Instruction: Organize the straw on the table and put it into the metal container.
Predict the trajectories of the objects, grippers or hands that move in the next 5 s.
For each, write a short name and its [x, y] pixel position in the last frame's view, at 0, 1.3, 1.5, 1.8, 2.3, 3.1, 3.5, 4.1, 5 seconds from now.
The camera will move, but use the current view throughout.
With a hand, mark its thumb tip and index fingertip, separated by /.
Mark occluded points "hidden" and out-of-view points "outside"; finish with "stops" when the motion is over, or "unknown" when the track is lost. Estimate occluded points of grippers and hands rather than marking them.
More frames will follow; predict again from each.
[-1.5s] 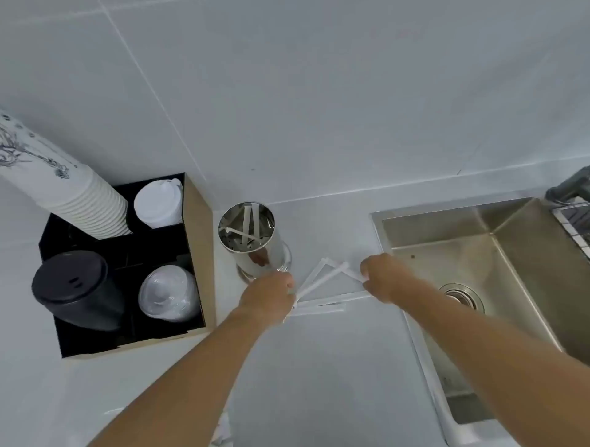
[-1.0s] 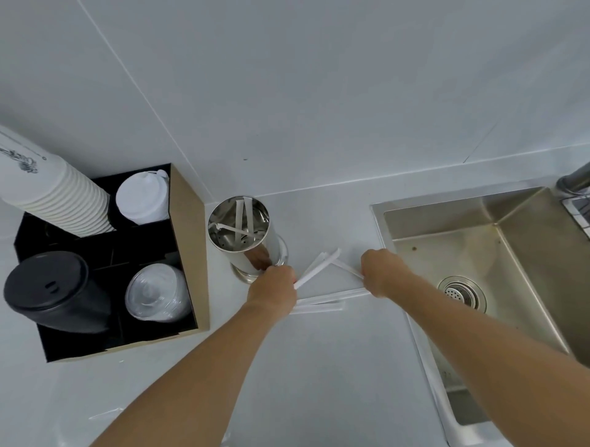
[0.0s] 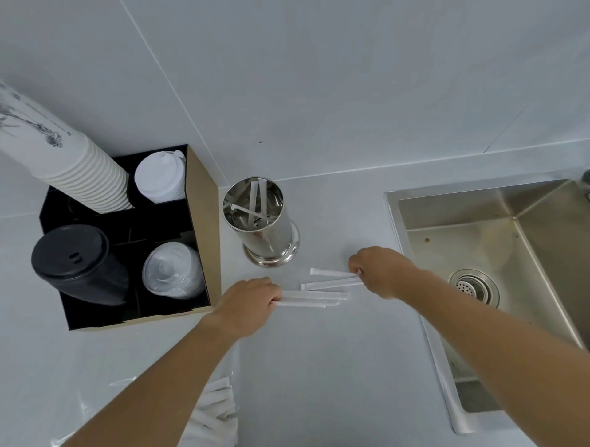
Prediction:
small bunch of paper-wrapped straws: [321, 289] [316, 299] [316, 300] [306, 294] [325, 312] [321, 315] [322, 314] [325, 300] [326, 294]
left hand: [274, 293]/[277, 294] [273, 308]/[279, 306] [272, 311]/[277, 308] [277, 319]/[275, 329] [311, 322]/[310, 323] [316, 313]/[327, 310] [320, 315]/[324, 309] [331, 288]/[329, 278] [339, 302]/[341, 287]
right hand: [371, 270]/[357, 275] [364, 277]/[357, 275] [367, 277]/[360, 277] [365, 301]/[366, 301] [337, 319]/[339, 315] [324, 310]/[321, 307] [320, 314]/[319, 306] [321, 293]/[332, 309] [321, 303]/[326, 310]

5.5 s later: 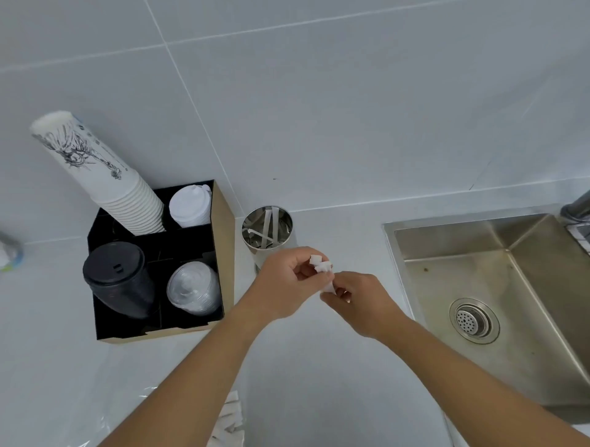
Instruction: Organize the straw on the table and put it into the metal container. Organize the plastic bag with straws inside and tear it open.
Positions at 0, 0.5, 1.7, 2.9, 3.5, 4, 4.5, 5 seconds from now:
small bunch of paper-wrapped straws: [324, 275] [291, 192] [252, 234] [250, 238] stops
clear plastic bag: [152, 410] [152, 410] [152, 410] [152, 410] [152, 410] outside outside outside
large bundle of paper-wrapped straws: [226, 424] [226, 424] [226, 424] [226, 424] [226, 424] outside outside outside
left hand: [325, 273]/[322, 275] [293, 169]/[293, 173] [249, 233]/[251, 232] [98, 402]/[117, 396] outside [72, 433]/outside [126, 421]/outside [220, 408]/[213, 437]
right hand: [325, 293]/[342, 301] [293, 213]/[310, 220] [256, 237]/[251, 244] [292, 300]/[280, 305] [249, 416]/[249, 415] [222, 430]/outside [285, 441]/outside [386, 422]/[385, 435]

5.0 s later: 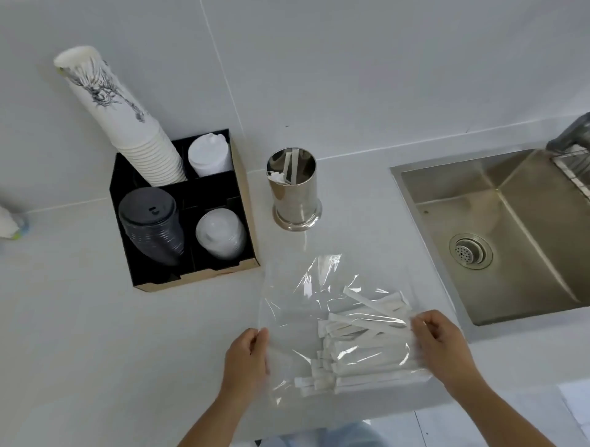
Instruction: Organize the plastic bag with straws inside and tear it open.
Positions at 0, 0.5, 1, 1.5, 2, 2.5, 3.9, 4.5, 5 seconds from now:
clear plastic bag: [339, 332] [344, 337] [359, 337] [365, 336] [371, 328] [367, 326] [363, 326] stops
large bundle of paper-wrapped straws: [366, 345] [370, 347] [382, 338] stops
left hand: [263, 330]/[260, 354] [265, 311]/[269, 318] [266, 306]/[264, 311] [258, 309]/[260, 288] [261, 290]/[268, 278] [259, 281]/[263, 285] [259, 300]/[254, 301] [259, 321]/[257, 314] [247, 325]/[246, 320]
right hand: [412, 323]/[412, 332] [403, 326]/[411, 300] [293, 375]/[305, 342] [281, 362]/[286, 341] [277, 386]/[284, 349] [274, 388]/[283, 349] [276, 383]/[288, 344] [275, 379]/[290, 347] [283, 370]/[288, 345]

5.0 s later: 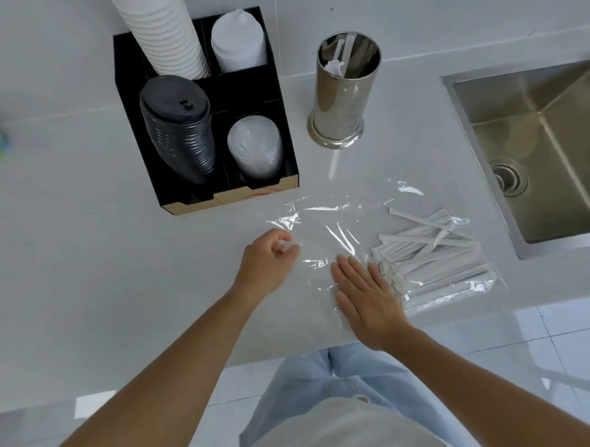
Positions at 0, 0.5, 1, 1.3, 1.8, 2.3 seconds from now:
clear plastic bag: [387, 253] [388, 256] [385, 256] [391, 253] [393, 252] [402, 249]
large bundle of paper-wrapped straws: [431, 261] [431, 261] [429, 264] [423, 267] [418, 264] [415, 264]
left hand: [296, 246]/[294, 241] [283, 257]/[284, 257] [299, 289]/[281, 277] [332, 303]/[328, 301] [374, 319]/[367, 309] [360, 304]/[361, 298]
right hand: [339, 288]/[335, 266] [343, 293]/[332, 265] [375, 257]/[356, 238] [412, 217]/[393, 202] [400, 187]/[387, 171] [410, 177]/[427, 181]

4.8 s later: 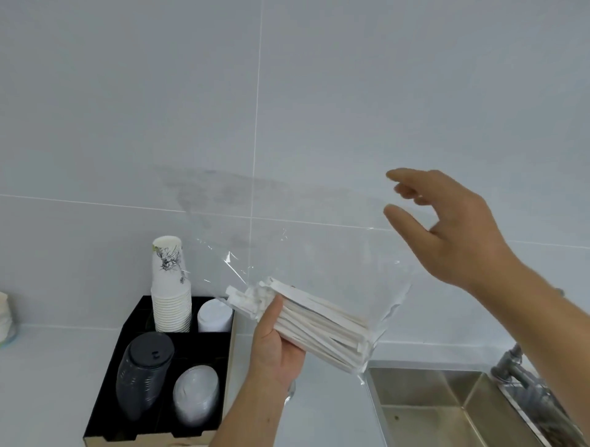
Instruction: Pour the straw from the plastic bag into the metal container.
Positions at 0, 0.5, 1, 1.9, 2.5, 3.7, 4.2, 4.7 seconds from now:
clear plastic bag: [295, 267] [325, 284] [363, 309] [347, 312] [331, 294] [314, 271] [295, 264] [296, 262]
large bundle of paper-wrapped straws: [309, 323] [328, 330] [376, 364] [363, 362] [356, 342] [305, 331] [288, 318] [275, 321]
left hand: [293, 297]/[300, 287] [302, 300]/[311, 294] [333, 322]/[355, 321] [315, 334]/[338, 326] [309, 328]/[330, 318] [305, 328]/[316, 325] [283, 320]/[300, 320] [284, 322]/[300, 319]
right hand: [390, 207]/[391, 175] [403, 299]/[397, 307] [439, 317]/[433, 329] [396, 306]/[392, 318] [378, 277]/[376, 289] [349, 244]/[347, 253] [317, 219]/[319, 228] [309, 215]/[312, 224]

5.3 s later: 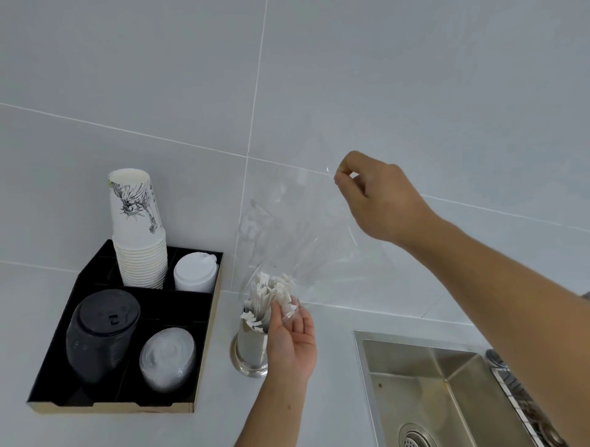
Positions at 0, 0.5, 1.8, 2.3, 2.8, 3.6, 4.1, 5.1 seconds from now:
clear plastic bag: [304, 226] [327, 218] [369, 241] [381, 239] [400, 243] [428, 252] [449, 260] [488, 273]
large bundle of paper-wrapped straws: [267, 300] [274, 311] stops
single paper-wrapped straw: hidden hidden [308, 330] [314, 325] [312, 322] [322, 333] [329, 343] [296, 322]
left hand: [279, 301]/[287, 295] [288, 308]/[306, 308] [294, 324]/[302, 319] [295, 327]/[302, 325] [290, 333]/[294, 329] [298, 346]/[297, 333] [302, 348]/[296, 348] [272, 349]/[272, 342]
right hand: [341, 171]/[342, 184] [391, 137]/[384, 155] [434, 153]/[430, 169] [448, 147]/[440, 161] [464, 147]/[457, 162] [500, 156]/[493, 175] [522, 160]/[510, 176] [562, 167]/[547, 182]

